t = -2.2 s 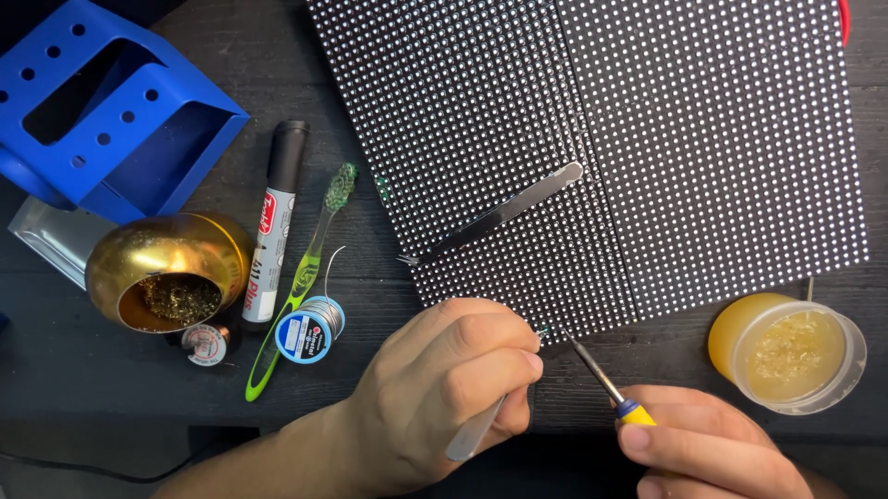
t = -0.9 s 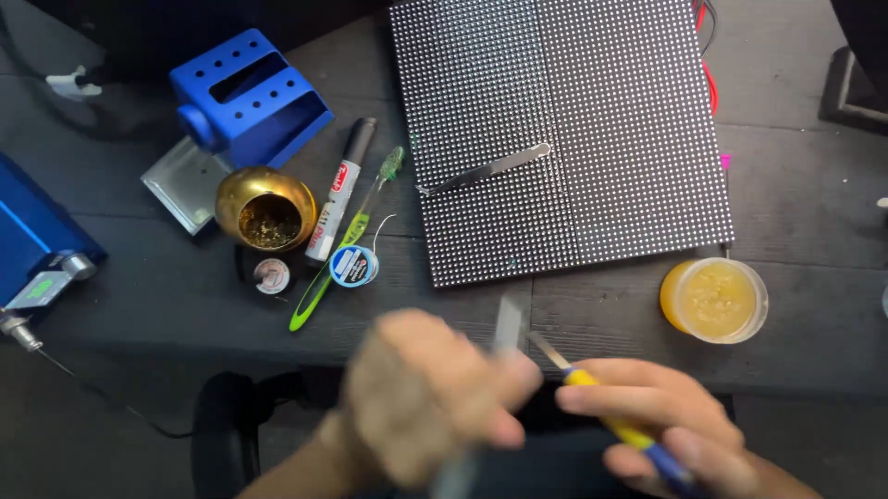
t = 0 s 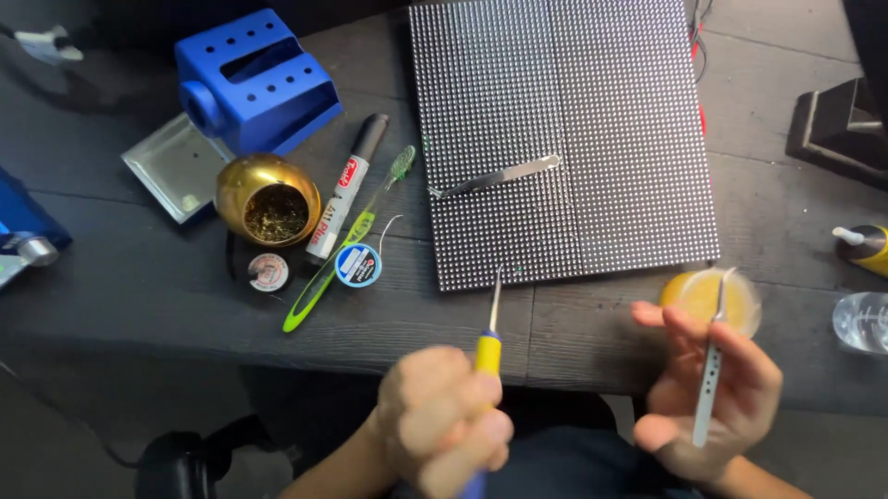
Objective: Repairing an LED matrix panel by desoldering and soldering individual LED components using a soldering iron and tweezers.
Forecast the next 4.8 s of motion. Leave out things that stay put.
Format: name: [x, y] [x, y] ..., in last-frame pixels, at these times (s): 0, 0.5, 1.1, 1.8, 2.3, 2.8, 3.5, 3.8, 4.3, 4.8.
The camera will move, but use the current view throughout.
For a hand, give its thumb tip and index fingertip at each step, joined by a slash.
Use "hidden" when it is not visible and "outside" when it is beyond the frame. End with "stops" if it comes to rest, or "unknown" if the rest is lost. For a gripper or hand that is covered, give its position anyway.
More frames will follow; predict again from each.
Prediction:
blue and yellow soldering iron: [486, 381] [487, 311] [499, 305] [511, 303] [515, 305] [518, 307] stops
silver tweezers with holes: [713, 360] [678, 259] [617, 220] [616, 232] stops
left hand: [500, 439]/[494, 429] [483, 374]/[482, 347] [513, 304]/[515, 305] [496, 286]/[509, 328] [515, 294]/[528, 310] [528, 311]/[528, 310] [524, 298]/[529, 304] [526, 297]/[530, 302] [528, 303]/[531, 308] [529, 303]/[534, 310]
right hand: [650, 446]/[721, 334] [659, 270]/[660, 237] [584, 228]/[571, 219] [580, 241]/[567, 230] stops

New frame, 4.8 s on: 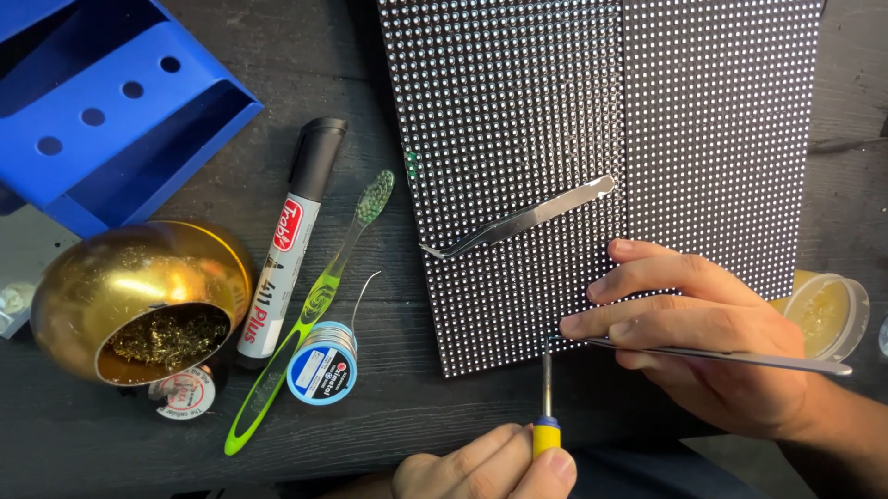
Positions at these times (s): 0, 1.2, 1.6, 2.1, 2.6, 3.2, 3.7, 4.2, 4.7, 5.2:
right hand: [634, 356]/[616, 333] [632, 355]/[605, 346] [629, 348]/[593, 330] [624, 350]/[583, 329] stops

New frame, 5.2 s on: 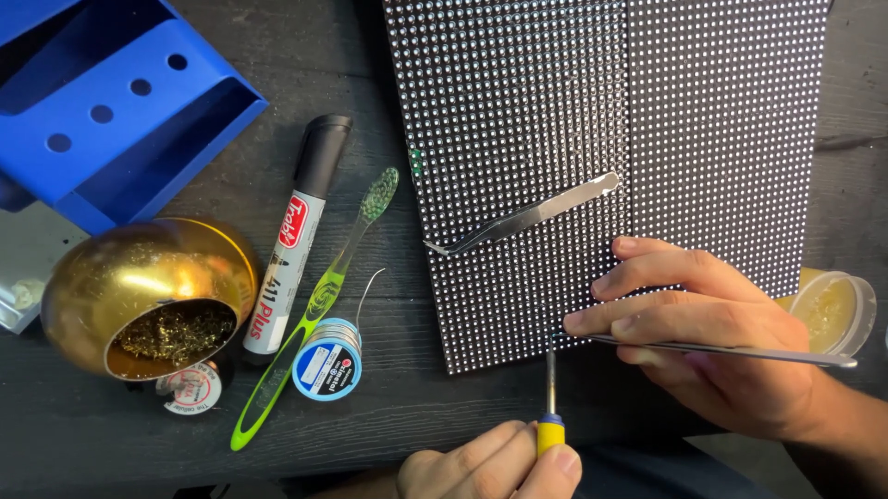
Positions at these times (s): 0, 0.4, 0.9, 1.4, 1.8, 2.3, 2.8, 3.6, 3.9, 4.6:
blue and yellow soldering iron: [551, 439] [549, 439] [549, 440] [549, 440] [549, 442] [528, 454] [508, 465] [514, 465] [512, 477] [513, 477]
left hand: [564, 436]/[571, 449] [565, 439]/[569, 451] [563, 439]/[570, 452] [567, 440]/[569, 450] [554, 438]/[560, 459] [527, 442]/[539, 472] [524, 468]/[524, 482] [529, 471]/[528, 479] outside/[522, 487] [519, 488]/[525, 486]
right hand: [627, 344]/[586, 328] [626, 346]/[590, 328] [630, 349]/[595, 331] [627, 347]/[589, 332] [629, 348]/[588, 332] [624, 351]/[583, 332] [643, 358]/[618, 332] [633, 349]/[597, 332] [641, 355]/[622, 340] [636, 358]/[625, 336]

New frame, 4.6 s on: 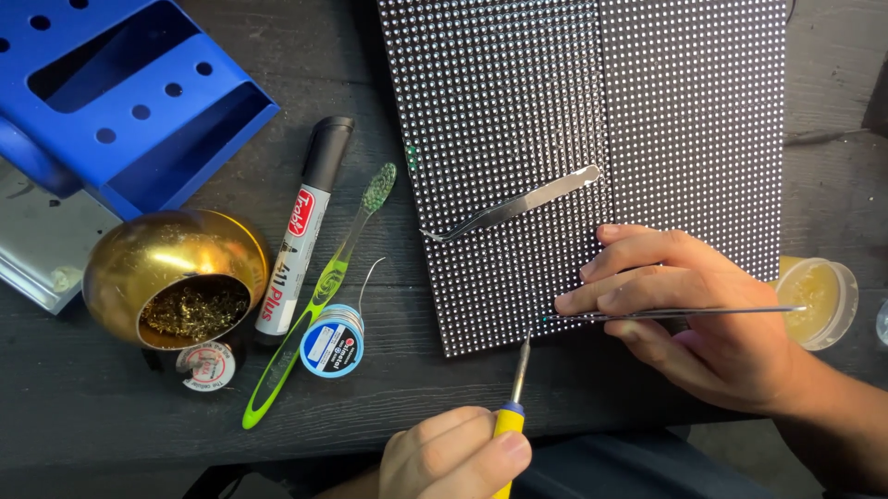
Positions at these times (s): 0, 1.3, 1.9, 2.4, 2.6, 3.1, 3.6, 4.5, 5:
blue and yellow soldering iron: [505, 434] [505, 435] [492, 478] outside outside outside hidden outside outside
silver tweezers with holes: [680, 313] [681, 321] [717, 336] outside outside outside hidden outside outside
plain curved steel tweezers: [515, 207] [515, 207] [515, 207] [515, 207] [515, 207] [515, 207] [515, 207] [515, 207] [539, 213]
left hand: [511, 444]/[515, 440] [514, 442]/[517, 441] outside outside outside unknown
right hand: [614, 324]/[603, 303] [619, 328]/[602, 313] [658, 356]/[642, 332] outside/[631, 476] outside unknown

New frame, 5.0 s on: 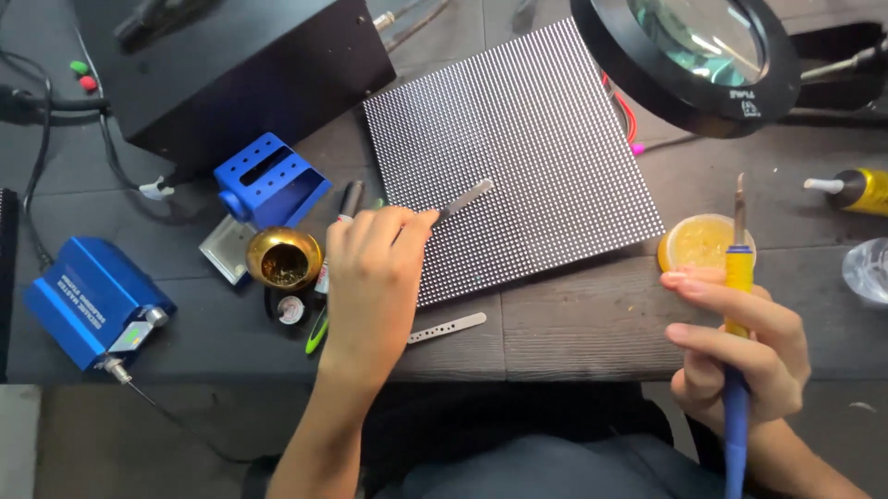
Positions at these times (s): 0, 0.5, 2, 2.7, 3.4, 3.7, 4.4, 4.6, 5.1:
blue and yellow soldering iron: [737, 333] [724, 351] [585, 330] [577, 329] [570, 319] [565, 325] [545, 321] [551, 317] [588, 321]
plain curved steel tweezers: [455, 205] [569, 312] stops
left hand: [436, 232]/[437, 229] [552, 274]/[553, 239] [450, 279]/[424, 263] [447, 280]/[417, 259] [449, 281]/[394, 250] [448, 278]/[411, 251] [442, 275]/[425, 267] [449, 274]/[432, 266] [479, 286]/[461, 267]
right hand: [707, 355]/[680, 329] [699, 382]/[662, 347] [585, 366]/[568, 340] [566, 351]/[558, 343] [558, 341]/[552, 332] [564, 336]/[573, 324] [547, 335]/[553, 316] [551, 330]/[558, 314] [579, 333]/[588, 314]

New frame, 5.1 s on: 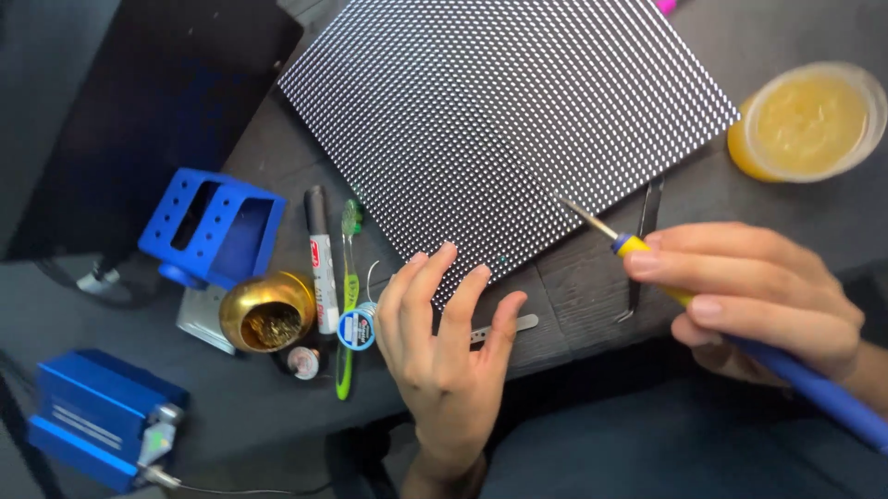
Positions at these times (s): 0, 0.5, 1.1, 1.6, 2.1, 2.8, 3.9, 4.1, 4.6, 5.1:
blue and yellow soldering iron: [701, 312] [720, 292] [711, 291] [711, 291] [710, 291] [711, 291] outside outside outside outside
blue spool of solder wire: [358, 327] [358, 327] [358, 327] [358, 327] [358, 327] [358, 327] [358, 327] [358, 327] [359, 338] [600, 351]
left hand: [517, 291]/[484, 274] [544, 311]/[500, 273] [547, 317]/[494, 272] [549, 321]/[496, 275] [549, 321]/[501, 277] [550, 322]/[504, 284] outside outside outside outside
right hand: [690, 330]/[700, 302] [707, 305]/[691, 269] [705, 316]/[699, 296] [707, 313]/[701, 297] [707, 312]/[708, 304] [705, 313]/[703, 296] outside/[515, 439] [504, 473]/[474, 432] [340, 434]/[291, 390] [572, 456]/[555, 423]

